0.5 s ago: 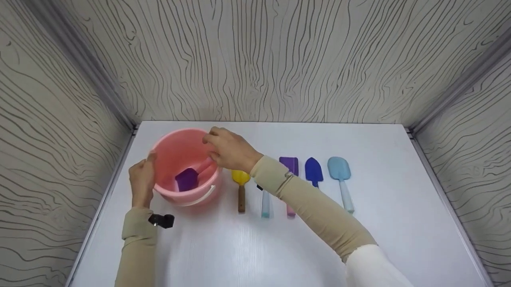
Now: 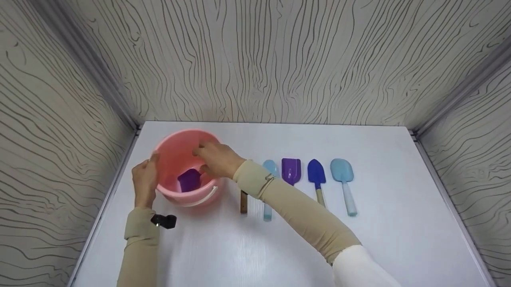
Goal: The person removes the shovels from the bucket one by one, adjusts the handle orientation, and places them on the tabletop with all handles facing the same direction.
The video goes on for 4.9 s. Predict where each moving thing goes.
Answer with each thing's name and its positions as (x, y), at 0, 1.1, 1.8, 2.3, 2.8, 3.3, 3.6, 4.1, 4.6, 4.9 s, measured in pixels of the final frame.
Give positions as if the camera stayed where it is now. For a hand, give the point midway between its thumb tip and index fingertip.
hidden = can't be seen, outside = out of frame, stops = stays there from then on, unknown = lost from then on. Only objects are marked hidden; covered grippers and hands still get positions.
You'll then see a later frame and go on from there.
purple shovel with pink handle: (195, 178) (193, 179) (192, 178) (190, 173) (191, 166) (195, 156) (199, 154) (211, 150) (240, 146) (262, 142)
right hand: (204, 172) (208, 176) (207, 181) (207, 172) (211, 168) (213, 163) (215, 162) (226, 160) (254, 159) (275, 155)

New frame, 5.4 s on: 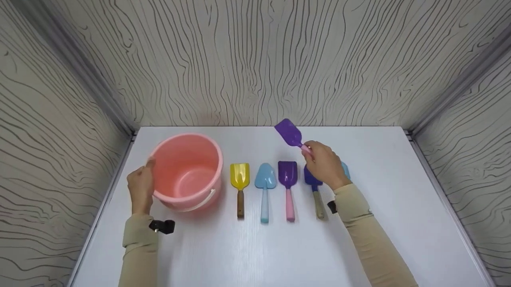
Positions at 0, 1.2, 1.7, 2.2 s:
purple shovel with pink handle: (297, 140) (370, 167) (370, 177) (369, 180)
right hand: (310, 156) (378, 183) (379, 193) (378, 195)

